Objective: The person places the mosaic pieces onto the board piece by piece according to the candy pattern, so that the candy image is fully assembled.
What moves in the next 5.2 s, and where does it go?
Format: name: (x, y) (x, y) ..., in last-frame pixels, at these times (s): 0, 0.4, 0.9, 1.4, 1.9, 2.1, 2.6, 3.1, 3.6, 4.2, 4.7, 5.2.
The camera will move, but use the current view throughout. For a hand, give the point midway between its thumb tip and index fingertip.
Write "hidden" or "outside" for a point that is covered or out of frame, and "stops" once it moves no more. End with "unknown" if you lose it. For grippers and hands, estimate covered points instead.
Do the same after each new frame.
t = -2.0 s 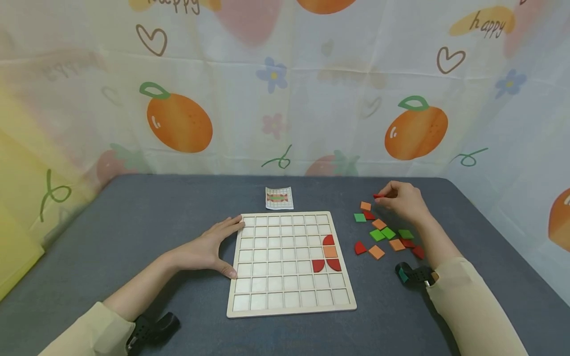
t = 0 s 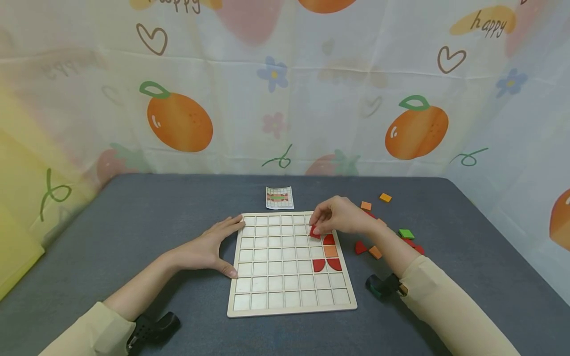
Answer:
right hand: (307, 229) (305, 235) (305, 237) (304, 231) (317, 211) (329, 200) (362, 189) (377, 187) (378, 195) (378, 197) (379, 196) (367, 187)

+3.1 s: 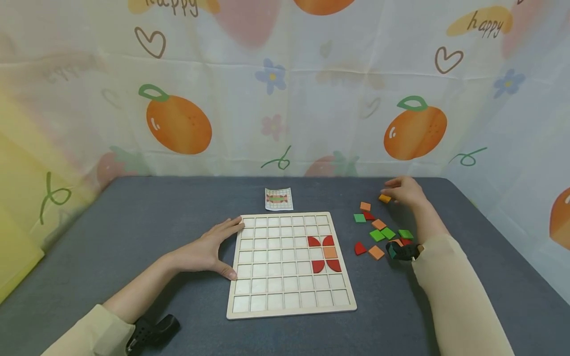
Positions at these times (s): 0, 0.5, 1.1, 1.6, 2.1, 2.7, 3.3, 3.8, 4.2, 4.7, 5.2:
yellow-orange square tile: (385, 199) (383, 197) (384, 198) (384, 199) (375, 192) (345, 199) (326, 220) (318, 241) (316, 250) stops
right hand: (376, 188) (378, 195) (377, 198) (378, 196) (366, 188) (338, 195) (318, 216) (309, 236) (307, 245) stops

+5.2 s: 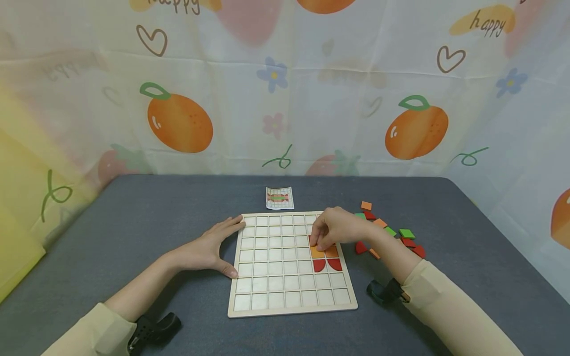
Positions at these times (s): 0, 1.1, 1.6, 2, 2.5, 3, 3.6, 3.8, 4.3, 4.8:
right hand: (310, 248) (320, 223) (338, 207) (347, 206) (345, 208) (343, 210) (313, 244) (311, 249) stops

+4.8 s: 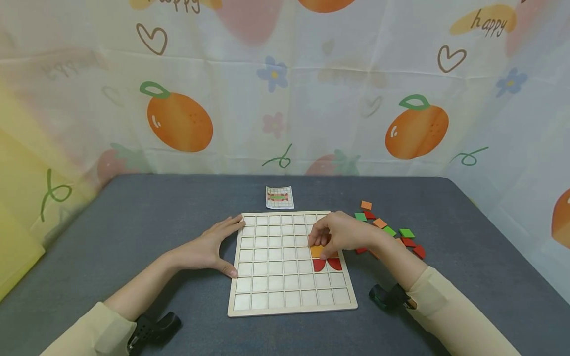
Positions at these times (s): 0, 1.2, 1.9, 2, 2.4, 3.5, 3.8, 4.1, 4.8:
yellow-orange square tile: (317, 251) (335, 231) (350, 230) stops
teal-green square tile: (361, 217) hidden hidden hidden (360, 217) (363, 217) (357, 215) (345, 216) (322, 239)
right hand: (309, 251) (325, 227) (341, 224) (342, 219) (347, 215) (352, 218) (349, 214) (339, 214) (315, 235)

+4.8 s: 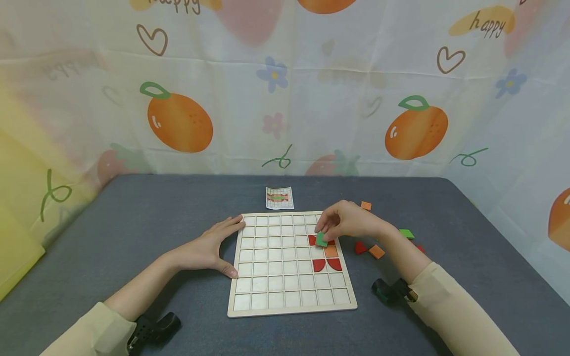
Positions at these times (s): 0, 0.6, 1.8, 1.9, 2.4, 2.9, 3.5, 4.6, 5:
teal-green square tile: (322, 239) (317, 250) stops
lime-green square tile: (377, 235) (377, 235) (377, 235) (377, 235) (377, 235) (377, 235) (377, 235) (374, 230) (358, 228)
right hand: (315, 236) (309, 246) (312, 241) (315, 235) (344, 220) (366, 230) (369, 234) (365, 230) (349, 228)

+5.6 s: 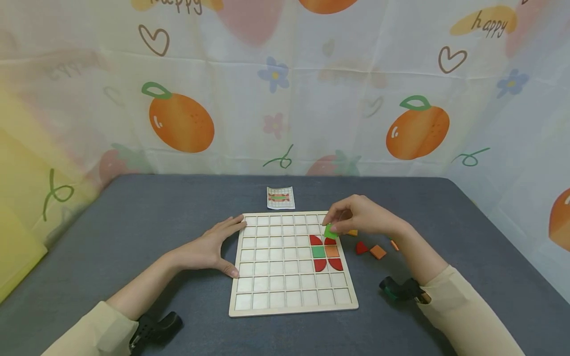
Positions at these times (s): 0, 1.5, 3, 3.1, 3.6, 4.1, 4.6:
lime-green square tile: (331, 232) (304, 253) stops
right hand: (322, 228) (296, 248) (352, 211) (358, 211) (385, 218) (396, 229) (398, 233)

